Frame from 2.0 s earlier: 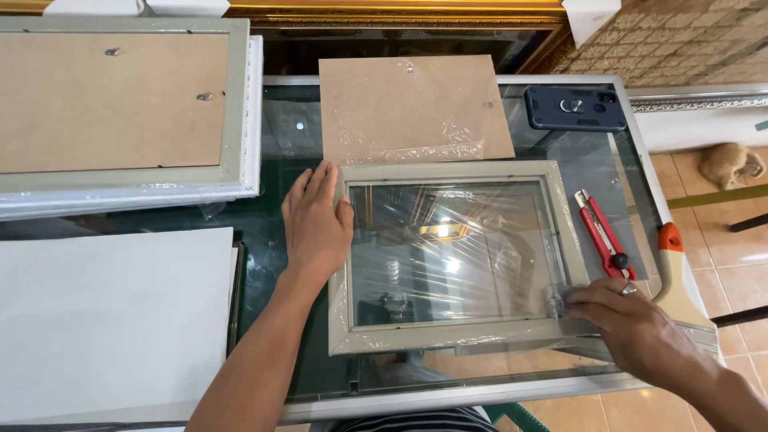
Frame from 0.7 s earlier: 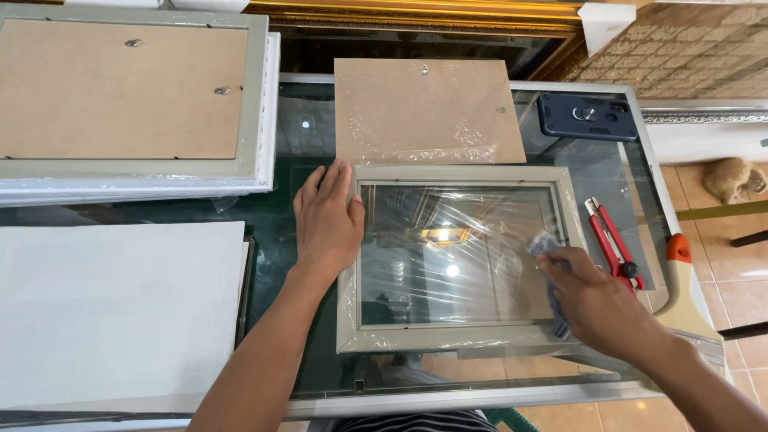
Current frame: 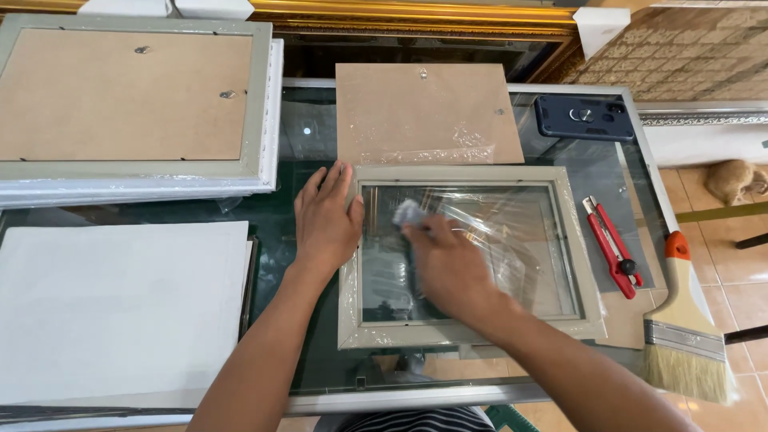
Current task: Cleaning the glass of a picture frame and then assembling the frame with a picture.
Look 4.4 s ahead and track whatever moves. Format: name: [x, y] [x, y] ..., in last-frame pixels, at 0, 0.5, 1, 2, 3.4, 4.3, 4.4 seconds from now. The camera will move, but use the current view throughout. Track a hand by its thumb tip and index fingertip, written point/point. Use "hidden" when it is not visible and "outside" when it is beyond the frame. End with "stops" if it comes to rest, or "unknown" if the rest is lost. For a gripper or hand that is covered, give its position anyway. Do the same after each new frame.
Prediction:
blue-grey denim rag: [410, 221] [471, 212] [373, 234] [494, 195] [512, 271] [537, 196] [508, 195]
right hand: [421, 247]/[410, 230] [481, 236]/[472, 212] [394, 251]/[372, 239] [500, 215]/[495, 191] [495, 253]/[526, 208] [508, 236]/[525, 200] [489, 235]/[502, 198]

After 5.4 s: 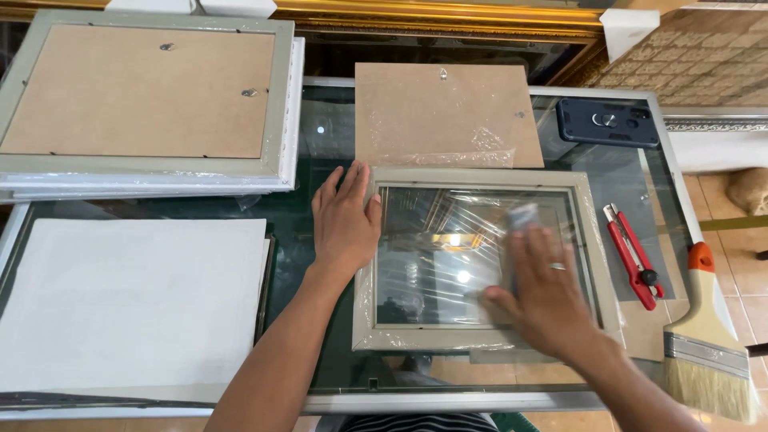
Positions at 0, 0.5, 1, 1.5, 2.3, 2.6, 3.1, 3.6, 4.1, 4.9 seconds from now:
blue-grey denim rag: [521, 224] [524, 192] [542, 273] [414, 308] [380, 201] [392, 318] [424, 199] [544, 206] [593, 318] [520, 278]
right hand: [490, 290]/[519, 232] [526, 228]/[519, 203] [570, 296]/[540, 261] [444, 311]/[415, 316] [400, 211]/[380, 196] [419, 318]/[393, 322] [440, 220]/[425, 199] [554, 212]/[549, 203] [618, 319]/[581, 294] [529, 284]/[505, 266]

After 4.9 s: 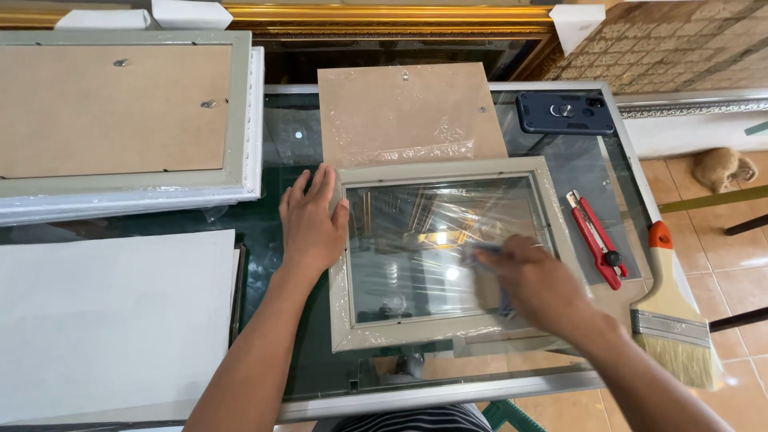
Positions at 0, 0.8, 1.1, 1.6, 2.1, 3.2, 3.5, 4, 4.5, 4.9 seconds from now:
blue-grey denim rag: [492, 266] [518, 212] [363, 233] [415, 207] [372, 310] [532, 254] [558, 289] [373, 297] [392, 251] [415, 249]
left hand: [343, 203]/[331, 171] [341, 201]/[331, 171] [340, 203]/[329, 172] [342, 198]/[332, 172] [335, 200]/[327, 171] [337, 200]/[325, 170] [337, 202]/[324, 171] [336, 200]/[326, 170] [338, 203]/[326, 173] [369, 200]/[352, 164]
right hand: [502, 271]/[477, 256] [523, 229]/[521, 206] [379, 250]/[367, 231] [431, 223]/[418, 197] [400, 320]/[369, 313] [536, 245]/[541, 248] [594, 297]/[554, 294] [394, 298]/[379, 304] [408, 265]/[391, 261] [413, 242]/[404, 222]

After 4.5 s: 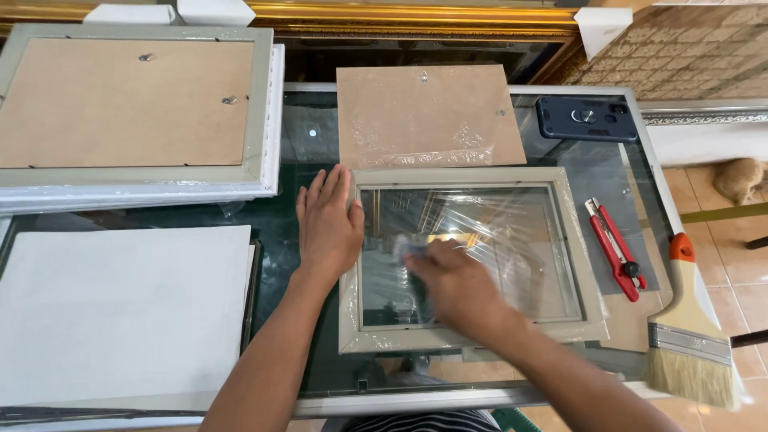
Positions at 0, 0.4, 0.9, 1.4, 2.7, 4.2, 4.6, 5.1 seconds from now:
blue-grey denim rag: [408, 254] [432, 255] [374, 234] [401, 196] [512, 187] [562, 242] [568, 293] [464, 284]
left hand: [356, 203]/[345, 172] [388, 203]/[372, 165] [376, 212]/[363, 200] [408, 237]/[390, 194] [544, 243]/[514, 191] [540, 279]/[553, 252] [540, 298]/[561, 306] [457, 307]/[472, 321]
right hand: [424, 269]/[407, 264] [431, 247]/[422, 226] [533, 188]/[532, 167] [554, 190]/[554, 169] [568, 177]/[554, 159] [567, 195]/[550, 162] stops

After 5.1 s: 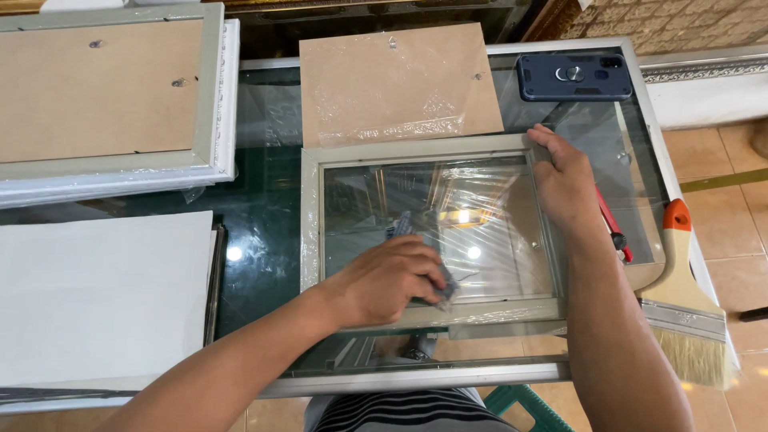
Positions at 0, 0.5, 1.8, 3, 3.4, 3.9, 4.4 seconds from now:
blue-grey denim rag: [430, 266] [376, 235] [432, 170] [392, 284] [497, 244] [437, 178] [368, 188]
left hand: [422, 290]/[437, 303] [365, 246]/[372, 227] [317, 180]/[315, 154] [326, 183]/[315, 153] [328, 183]/[320, 152] stops
right hand: [544, 168]/[528, 131] [522, 159]/[518, 119] [421, 217]/[438, 172] [424, 303]/[410, 301] [512, 262]/[512, 245] [416, 228]/[439, 184] [356, 236]/[371, 194]

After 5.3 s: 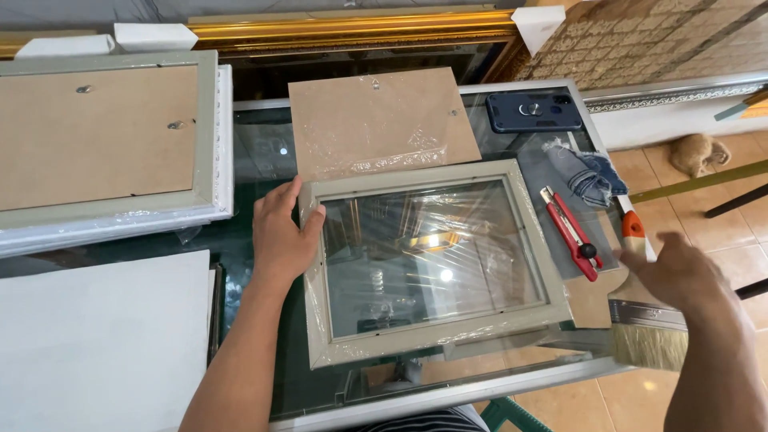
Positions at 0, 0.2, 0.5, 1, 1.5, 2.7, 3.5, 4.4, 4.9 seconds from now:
wide paintbrush with orange-tipped handle: [643, 294] [647, 298] [673, 248] [386, 204] [573, 180] [438, 235] [439, 261] [384, 237] [424, 186]
left hand: [317, 213]/[298, 180] [317, 214]/[298, 181] [318, 210]/[304, 181] [302, 207]/[306, 181] [304, 209]/[301, 182] [313, 203]/[303, 179] [313, 204]/[302, 180] [304, 203]/[302, 181] [318, 212]/[299, 180]
right hand: [622, 252]/[668, 243] [634, 271]/[659, 272] [648, 213]/[645, 218] [391, 185]/[395, 184] [599, 167]/[594, 145] [434, 235]/[435, 205] [440, 261]/[436, 227] [392, 245]/[383, 214] [416, 185]/[419, 170]

